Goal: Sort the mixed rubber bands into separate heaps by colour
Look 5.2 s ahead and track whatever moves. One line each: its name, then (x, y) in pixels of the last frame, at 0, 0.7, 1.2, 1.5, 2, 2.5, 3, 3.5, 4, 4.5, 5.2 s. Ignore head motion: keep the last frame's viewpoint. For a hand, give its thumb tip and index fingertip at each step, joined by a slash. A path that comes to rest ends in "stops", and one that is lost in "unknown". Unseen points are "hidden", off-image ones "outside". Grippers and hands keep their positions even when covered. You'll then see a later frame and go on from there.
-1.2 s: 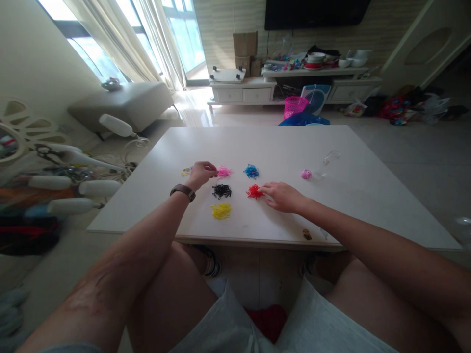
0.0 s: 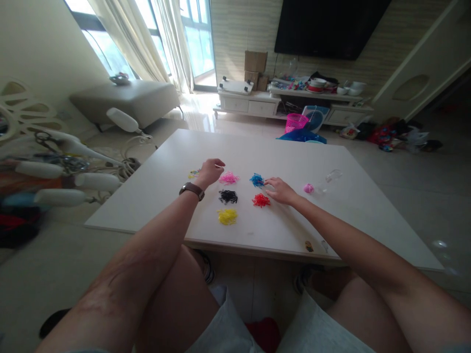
small pale pink band: hidden hidden hidden hidden hidden hidden hidden hidden hidden (195, 179) (244, 192)
left hand: (222, 171)/(225, 167) (214, 169)/(218, 165) (196, 165)/(197, 162) (189, 177)/(189, 175) (200, 187)/(199, 180) (191, 178)/(191, 175) (189, 178)/(189, 175) (191, 179)/(191, 176) (195, 186)/(195, 181) (195, 185)/(196, 180) (246, 195)/(245, 187)
right hand: (268, 191)/(263, 186) (265, 188)/(262, 185) (270, 202)/(266, 202) (274, 202)/(272, 204) (280, 204)/(278, 206) (282, 206)/(281, 208) (281, 207)/(279, 209) (281, 208)/(279, 209) (282, 208)/(279, 210) (282, 209)/(280, 211) (275, 212)/(265, 206)

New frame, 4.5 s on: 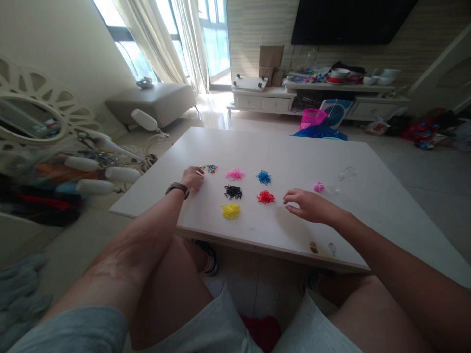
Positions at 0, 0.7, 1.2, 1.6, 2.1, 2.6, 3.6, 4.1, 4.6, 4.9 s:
small pale pink band: (203, 175) (247, 188) (256, 197) (256, 198) (262, 203) (262, 203) (262, 203) (260, 202) hidden hidden
yellow rubber band: hidden hidden hidden hidden hidden hidden (231, 212) (255, 200) (258, 198) hidden
left hand: (203, 180)/(204, 176) (249, 191)/(249, 183) (257, 200)/(258, 191) (252, 200)/(254, 192) (229, 206)/(237, 201) (232, 214)/(237, 203) (231, 211)/(237, 203) (255, 202)/(255, 201) (247, 189)/(247, 191) (228, 178)/(226, 178)
right hand: (286, 206)/(284, 209) (278, 209)/(268, 203) (270, 216)/(255, 203) (270, 216)/(256, 204) (270, 217)/(258, 207) (271, 216)/(259, 207) (272, 216)/(259, 207) (271, 216)/(257, 206) (271, 215)/(256, 201) (273, 214)/(258, 202)

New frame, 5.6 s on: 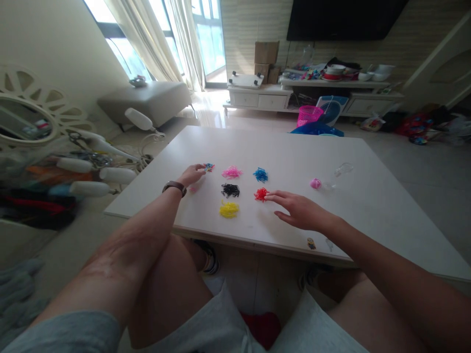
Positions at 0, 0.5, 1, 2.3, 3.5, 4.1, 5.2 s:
small dark band: hidden hidden (204, 169) (252, 190) (252, 194) stops
left hand: (205, 173)/(205, 169) (209, 177)/(209, 171) (205, 171)/(204, 168) (251, 194)/(253, 188) (251, 199)/(255, 194) (252, 199)/(255, 194) (240, 197)/(241, 194)
right hand: (277, 212)/(261, 200) (276, 212)/(260, 200) (275, 213)/(260, 202) (265, 212)/(250, 195) (263, 214)/(248, 197) (263, 213)/(248, 197) (261, 211)/(249, 198)

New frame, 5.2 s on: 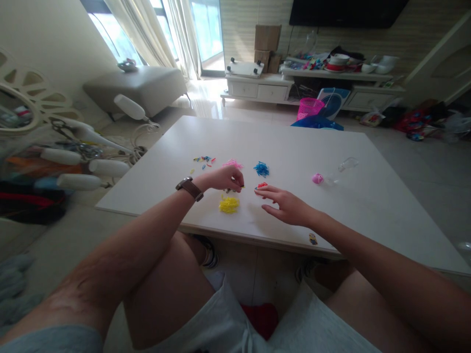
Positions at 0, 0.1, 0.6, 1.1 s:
left hand: (241, 192)/(241, 189) (232, 195)/(233, 193) (225, 204)/(228, 202) (225, 191)/(225, 190)

